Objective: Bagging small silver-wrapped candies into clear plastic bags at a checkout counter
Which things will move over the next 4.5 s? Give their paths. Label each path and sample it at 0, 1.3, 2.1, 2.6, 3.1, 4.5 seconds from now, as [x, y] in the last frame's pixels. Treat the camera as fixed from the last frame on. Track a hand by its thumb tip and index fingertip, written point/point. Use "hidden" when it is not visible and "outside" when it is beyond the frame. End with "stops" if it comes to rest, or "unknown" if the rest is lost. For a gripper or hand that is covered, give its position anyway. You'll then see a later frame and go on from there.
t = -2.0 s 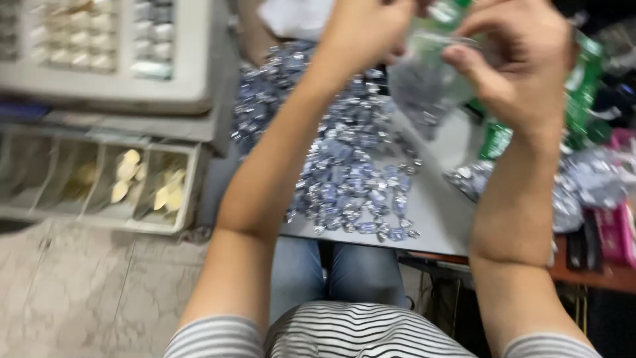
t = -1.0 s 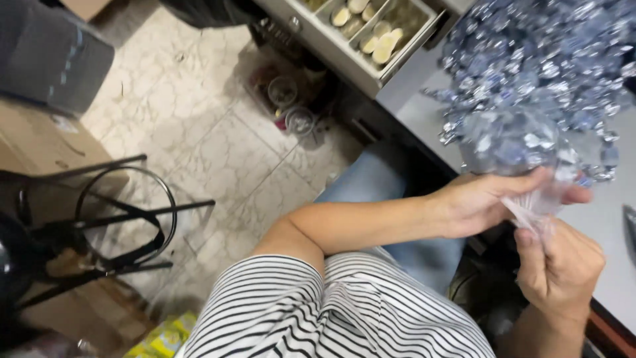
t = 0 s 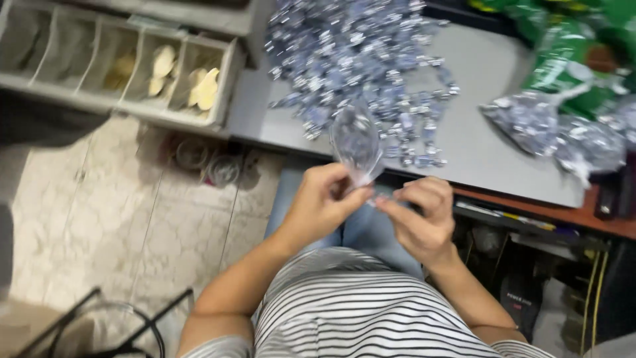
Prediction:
clear bag filled with silver candies: [356, 141] [383, 200] [433, 166] [475, 56] stops
cash register drawer: [114, 70] [114, 70] [114, 70] [99, 86] [86, 119] [95, 92]
left hand: [376, 193]/[362, 193] [433, 197]/[426, 195] [464, 185]/[462, 154] [213, 118]/[199, 99] [202, 184]/[195, 167] outside
right hand: [383, 198]/[378, 202] [437, 194]/[442, 193] [504, 124]/[501, 127] unknown

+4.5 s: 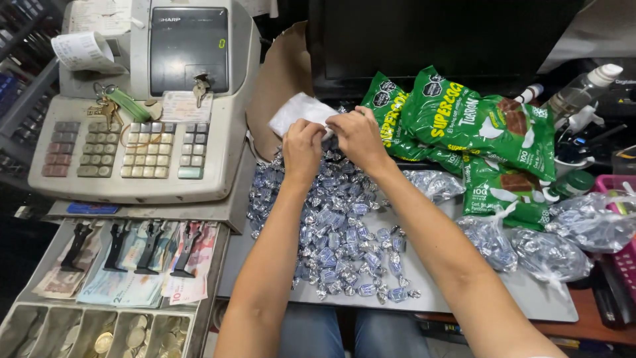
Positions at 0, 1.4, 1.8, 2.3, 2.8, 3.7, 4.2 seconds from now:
clear plastic bag: [310, 117] [375, 140] [370, 163] [362, 135] [391, 159] [371, 137] [373, 141]
clear plastic bag: hidden hidden hidden [424, 101] [521, 81] stops
left hand: [322, 133]/[322, 134] [356, 109]/[355, 105] [358, 111]/[341, 99] [339, 100]/[325, 82] [361, 117]/[364, 92] [323, 94]/[315, 74] [367, 105]/[358, 89]
right hand: [327, 126]/[326, 124] [390, 110]/[381, 108] [376, 113]/[381, 78] [449, 76]/[448, 63] [369, 146]/[362, 84] [431, 97]/[439, 85] [390, 108]/[412, 78]

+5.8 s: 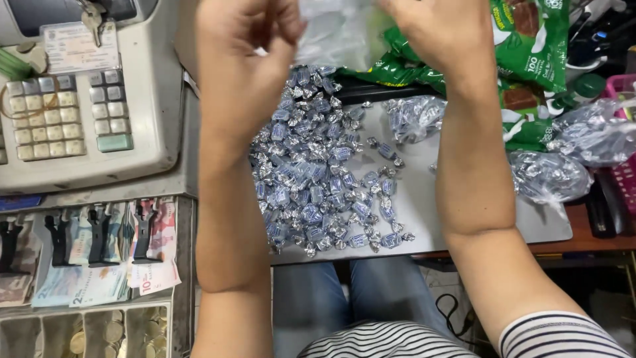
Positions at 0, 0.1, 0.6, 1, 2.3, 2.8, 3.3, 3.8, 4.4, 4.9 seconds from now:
clear plastic bag: [333, 35] [308, 42] [273, 42] [289, 35] [312, 50] [313, 49] [336, 61] [313, 55] [307, 50] [345, 71]
handful of silver-wrapped candies: hidden hidden hidden hidden [330, 120] outside hidden hidden hidden hidden
handful of silver-wrapped candies: hidden hidden hidden hidden hidden hidden hidden [342, 140] [358, 68] [374, 40]
left hand: [282, 39]/[295, 41] [259, 27]/[295, 31] [213, 25]/[251, 7] [216, 18]/outside [276, 27]/outside [283, 36]/[293, 6] [306, 53]/outside [281, 38]/outside [275, 38]/outside [336, 61]/[338, 1]

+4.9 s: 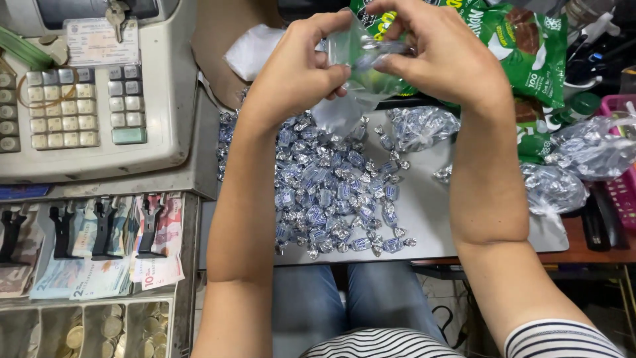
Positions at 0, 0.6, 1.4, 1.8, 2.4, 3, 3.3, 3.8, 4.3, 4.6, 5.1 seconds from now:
clear plastic bag: [353, 80] [329, 72] [330, 72] [350, 94] [337, 88] [325, 76] [351, 97] [352, 97] [356, 95] [365, 87] [377, 99]
handful of silver-wrapped candies: hidden hidden hidden hidden [352, 150] [402, 48] [371, 25] [369, 28] [372, 36] hidden hidden
left hand: [345, 70]/[350, 14] [310, 50]/[310, 5] [313, 57]/[318, 18] [324, 76]/[323, 96] [314, 72]/[319, 89] [308, 51]/[308, 21] [337, 72]/[348, 19] [346, 70]/[360, 23] [347, 71]/[361, 23] [356, 74]/[369, 28] [366, 75]/[383, 33]
right hand: [381, 66]/[369, 12] [403, 182]/[363, 134] [374, 132]/[382, 121] [369, 169]/[389, 90] [358, 161]/[350, 144] [421, 22]/[427, 38] [372, 24]/[383, 43] [362, 38]/[355, 48] [366, 56]/[374, 75] [385, 11]/[381, 8] outside

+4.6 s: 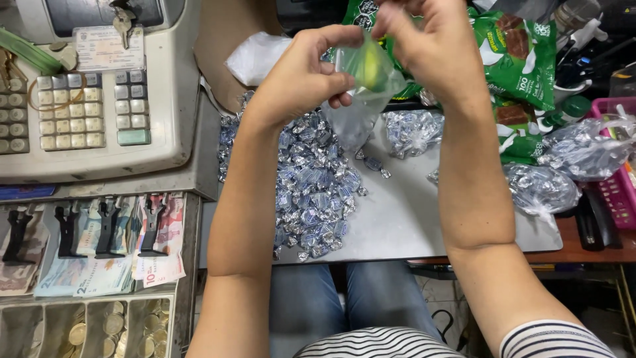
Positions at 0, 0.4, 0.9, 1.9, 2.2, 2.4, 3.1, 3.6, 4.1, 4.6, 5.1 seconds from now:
clear plastic bag: [362, 94] [373, 106] [353, 67] [310, 58] [311, 55] [309, 55] [368, 89] [369, 95] [331, 60] [304, 56] [306, 65]
handful of silver-wrapped candies: hidden hidden hidden hidden [351, 117] [382, 79] [413, 19] [399, 44] hidden hidden hidden
left hand: [353, 82]/[365, 39] [362, 83]/[378, 44] [338, 61]/outside [289, 11]/outside [288, 12]/outside [292, 17]/outside [362, 62]/[359, 15] [370, 68]/[367, 24] [314, 17]/outside [280, 4]/outside [293, 21]/outside
right hand: [380, 23]/[376, 20] [364, 5]/[362, 5] [364, 104]/outside [359, 147]/[355, 124] [363, 134]/[354, 123] [384, 90]/[387, 79] [400, 13]/[392, 12] [378, 50]/[373, 46] [370, 36]/[372, 34] [312, 105]/[298, 89] [368, 40]/[362, 39]

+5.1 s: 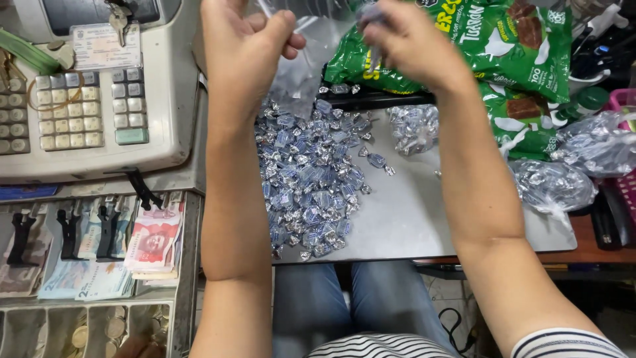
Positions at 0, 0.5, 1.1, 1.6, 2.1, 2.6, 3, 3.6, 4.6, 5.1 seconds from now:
clear plastic bag: [303, 60] [363, 78] [324, 62] [310, 60] [343, 71] [345, 88] [332, 81] [355, 81] [356, 68] [358, 84]
handful of silver-wrapped candies: hidden hidden hidden hidden hidden hidden [372, 145] [371, 136] [393, 164] hidden
left hand: [288, 13]/outside [350, 54]/[358, 2] [307, 21]/[293, 2] [290, 13]/outside [333, 49]/[337, 4] [342, 51]/[339, 21] [321, 43]/[319, 56] [369, 75]/[346, 89] [334, 63]/[333, 59] [348, 69]/[355, 19]
right hand: [369, 32]/[363, 31] [375, 28]/[363, 7] [368, 99]/[368, 73] [360, 116]/[358, 121] [395, 12]/[397, 41] [388, 64]/[408, 63] [373, 171]/[357, 121] [383, 157]/[378, 156] [396, 141]/[385, 141] [380, 67]/[373, 62]

